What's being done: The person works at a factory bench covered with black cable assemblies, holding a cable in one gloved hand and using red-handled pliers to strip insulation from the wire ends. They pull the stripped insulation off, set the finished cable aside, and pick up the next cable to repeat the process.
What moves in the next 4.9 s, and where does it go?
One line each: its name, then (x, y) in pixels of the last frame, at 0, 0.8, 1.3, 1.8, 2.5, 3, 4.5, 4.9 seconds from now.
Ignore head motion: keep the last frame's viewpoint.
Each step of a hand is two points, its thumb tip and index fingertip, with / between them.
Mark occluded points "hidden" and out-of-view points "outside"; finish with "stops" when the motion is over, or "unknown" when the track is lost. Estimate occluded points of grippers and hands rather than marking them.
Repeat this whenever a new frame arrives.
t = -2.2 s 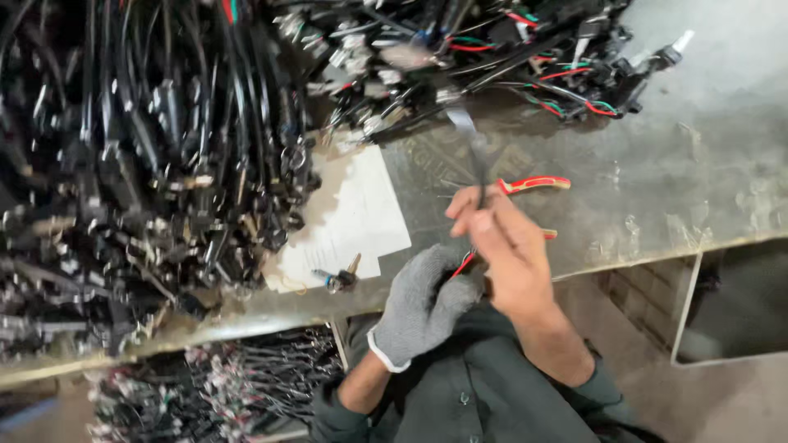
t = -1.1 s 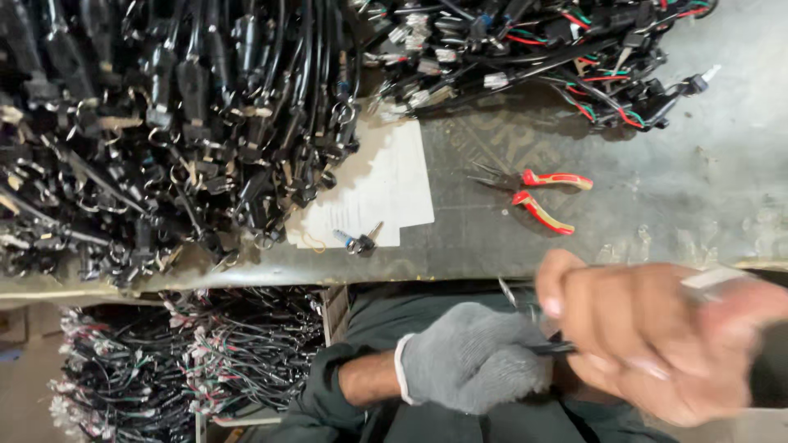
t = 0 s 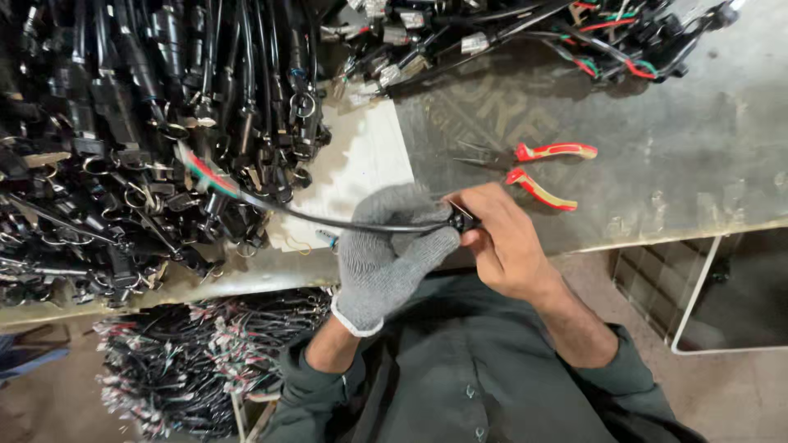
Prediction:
red and yellow pliers: (522, 165) (522, 165) (522, 165) (522, 165) (522, 165) (551, 168) (495, 216) (488, 222)
black key-switch cable assembly: (351, 225) (337, 198) (354, 157) (363, 224) (398, 114) (473, 129) (510, 152) (526, 140)
left hand: (443, 242)/(417, 200) (437, 218)/(424, 183) (455, 211)/(420, 160) (444, 259)/(452, 233) (435, 185)/(443, 156) (443, 204)/(461, 192) (461, 244)/(442, 188) (443, 238)/(445, 185)
right hand: (466, 228)/(458, 199) (444, 217)/(443, 187) (457, 210)/(446, 206) (454, 254)/(428, 235) (449, 222)/(467, 174) (519, 181)/(530, 163) (456, 213)/(485, 196) (466, 236)/(487, 212)

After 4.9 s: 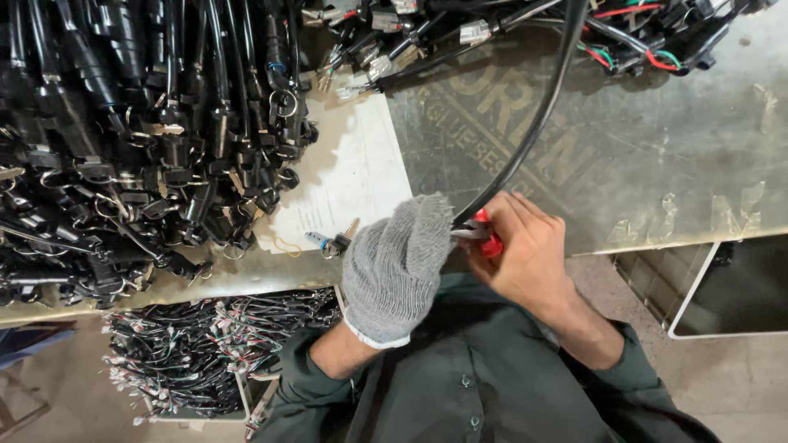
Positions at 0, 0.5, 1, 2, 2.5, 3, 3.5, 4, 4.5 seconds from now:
red and yellow pliers: (485, 234) (490, 233) (482, 198) (499, 146) stops
black key-switch cable assembly: (529, 141) (560, 199) (514, 119) outside outside stops
black key-switch cable assembly: hidden hidden hidden outside (386, 283) (436, 249) (601, 306) (493, 68) (406, 125)
left hand: (437, 248)/(438, 198) (461, 301)/(470, 218) (435, 228)/(410, 156) (509, 241)/(509, 162) (432, 180)/(451, 155) (325, 203)/(369, 188) (563, 322)/(576, 309) (453, 185)/(492, 153) (467, 190)/(467, 149)
right hand: (462, 243)/(484, 220) (439, 228)/(465, 212) (457, 196)/(486, 169) outside/(716, 71) (460, 318)/(431, 282) (430, 251)/(430, 229) outside/(721, 338) (527, 144)/(523, 111) (521, 158)/(527, 126)

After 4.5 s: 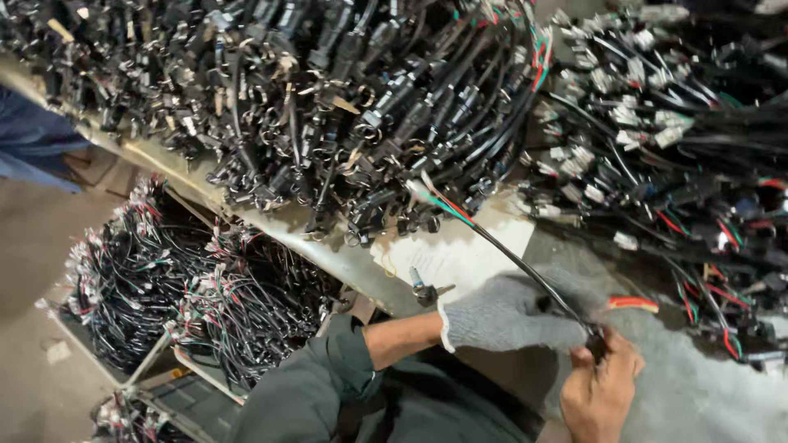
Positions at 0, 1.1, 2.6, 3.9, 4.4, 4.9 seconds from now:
red and yellow pliers: (619, 303) (619, 303) (647, 343) (563, 374) (549, 380) (561, 386)
black key-switch cable assembly: (529, 271) (579, 271) (600, 293) (601, 320) (614, 331) (644, 358)
left hand: (573, 340)/(582, 315) (572, 354)/(587, 333) (535, 351)/(548, 328) (517, 374)/(533, 322) (499, 356)/(542, 324) (536, 412)/(569, 355)
right hand: (582, 354)/(601, 335) (583, 356)/(568, 355) (603, 355)/(610, 328) (533, 360)/(561, 366) (521, 377)/(551, 371) (518, 358)/(545, 354)

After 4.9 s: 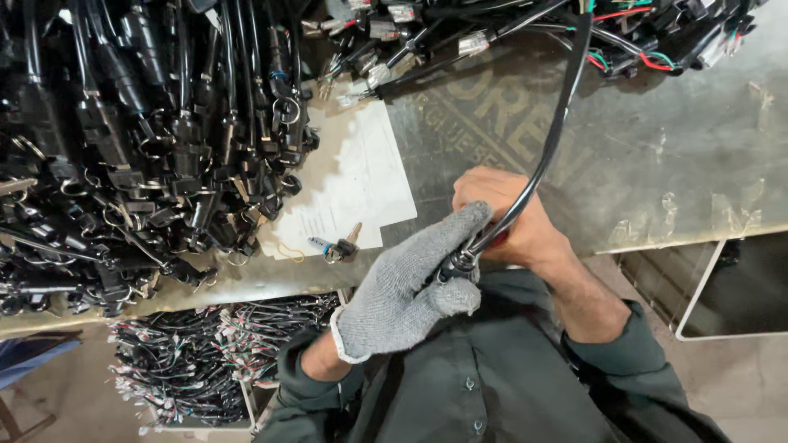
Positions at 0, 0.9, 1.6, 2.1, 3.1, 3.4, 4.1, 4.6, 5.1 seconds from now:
red and yellow pliers: (496, 236) (490, 112) stops
black key-switch cable assembly: hidden hidden hidden (679, 90) (577, 38) (573, 71) (569, 121) (536, 116) (545, 121)
black key-switch cable assembly: hidden hidden hidden hidden (596, 201) (514, 128) (549, 200) (453, 160) (481, 168)
left hand: (473, 295)/(472, 214) (366, 212)/(288, 122) (497, 261)/(507, 203) (564, 144)/(572, 49) (379, 114)/(388, 64) (379, 133)/(392, 88) (392, 122)/(411, 102) (373, 110)/(396, 94) (380, 128)/(394, 110)
right hand: (449, 234)/(468, 213) outside (739, 5)/(710, 9) (782, 53)/(736, 55) (464, 124)/(467, 64) (486, 120)/(481, 109) (496, 108)/(478, 118) (447, 170)/(442, 112) (449, 167)/(456, 144)

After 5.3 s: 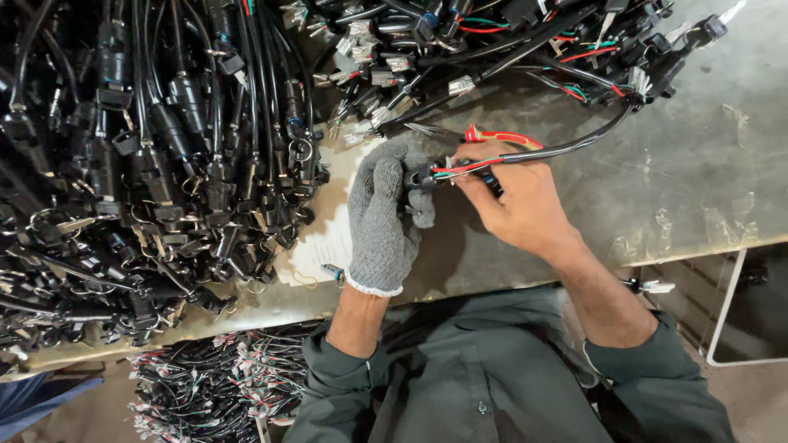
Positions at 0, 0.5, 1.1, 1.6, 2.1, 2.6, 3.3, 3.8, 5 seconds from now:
black key-switch cable assembly: (536, 154) (503, 109) (572, 185) (431, 263) (581, 313) (427, 156) (356, 263) (402, 156) (389, 122)
black key-switch cable assembly: (492, 185) (540, 174) (607, 160) stops
left hand: (388, 165)/(401, 149) (384, 208)/(398, 182) (444, 246)/(455, 229) (340, 275)/(385, 243) (546, 336)/(557, 313) (421, 233)/(448, 213) (461, 258)/(451, 230) (459, 239)/(429, 193) (437, 223)/(444, 195)
right hand: (461, 182)/(462, 162) (492, 148)/(524, 42) (544, 218)/(499, 228) (409, 282)/(416, 260) outside/(683, 336) (497, 186)/(487, 179) (478, 241)/(466, 216) (480, 233)/(469, 220) (451, 252)/(476, 196)

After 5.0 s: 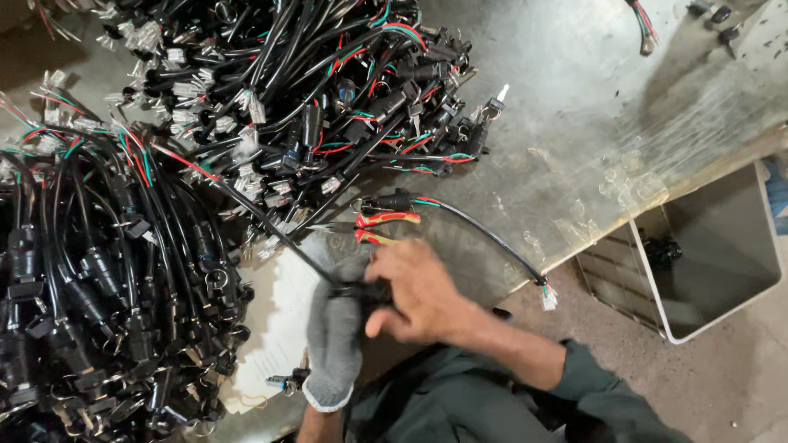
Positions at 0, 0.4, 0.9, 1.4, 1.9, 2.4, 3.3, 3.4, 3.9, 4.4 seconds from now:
red and yellow pliers: (369, 228) (363, 234) (385, 290) (391, 300) (394, 307) (415, 312) (431, 314) stops
black key-switch cable assembly: (283, 237) (277, 237) (384, 243) (366, 251) (387, 246) (388, 247) (422, 254) (420, 252) (399, 253) (414, 249)
left hand: (348, 306)/(351, 280) (327, 311)/(340, 295) (345, 332)/(340, 289) (374, 348)/(319, 285) (399, 347)/(347, 300) (393, 354)/(362, 298) (422, 360)/(388, 300) (424, 364)/(390, 302) (407, 343)/(370, 300) (389, 343)/(379, 313)
right hand: (370, 327)/(375, 273) (363, 251)/(375, 222) (383, 295)/(371, 279) (380, 313)/(374, 290) (383, 313)/(374, 290) (417, 316)/(407, 300) (429, 321)/(415, 304) (430, 327)/(420, 301) (425, 327)/(419, 306) (433, 320)/(428, 304)

